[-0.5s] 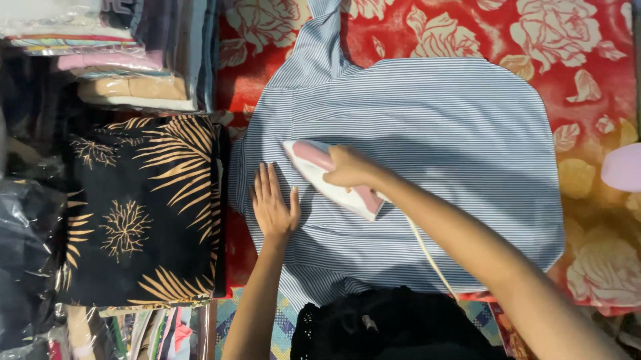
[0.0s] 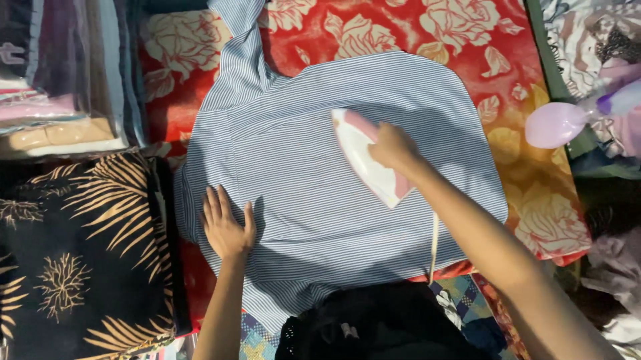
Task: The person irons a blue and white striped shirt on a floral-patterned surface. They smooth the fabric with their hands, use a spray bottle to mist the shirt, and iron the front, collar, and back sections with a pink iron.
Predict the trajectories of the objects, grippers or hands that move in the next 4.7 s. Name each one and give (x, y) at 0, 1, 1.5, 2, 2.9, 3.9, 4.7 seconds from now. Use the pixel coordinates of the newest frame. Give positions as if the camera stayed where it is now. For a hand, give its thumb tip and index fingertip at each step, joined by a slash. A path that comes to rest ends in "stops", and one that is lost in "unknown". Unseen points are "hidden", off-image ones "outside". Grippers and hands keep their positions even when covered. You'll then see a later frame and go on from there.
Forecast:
pink and white iron: (373, 158) (423, 138) (407, 93) (372, 92) (354, 81) (405, 67) (440, 114)
left hand: (252, 204)/(221, 187) (250, 207)/(218, 192) (249, 209)/(218, 192) (247, 207)/(215, 190) (271, 74)/(263, 71) (337, 112)/(316, 89) (305, 173)/(274, 151)
right hand: (371, 145)/(380, 134) (423, 127)/(430, 120) (409, 78)/(417, 74) (369, 79)/(373, 75) (351, 71)/(352, 66) (408, 54)/(411, 48) (443, 110)/(439, 98)

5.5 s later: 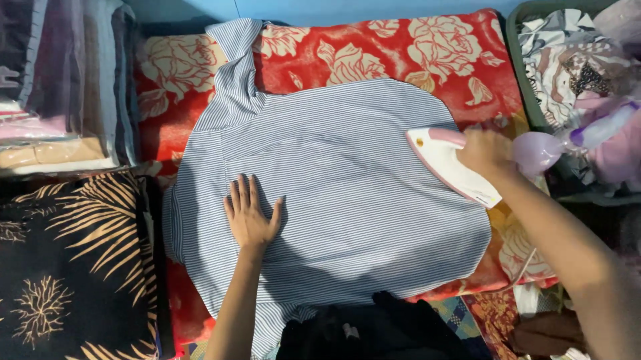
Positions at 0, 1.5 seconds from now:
pink and white iron: (456, 163) (350, 142)
right hand: (457, 147)/(465, 141) (347, 133)/(351, 128)

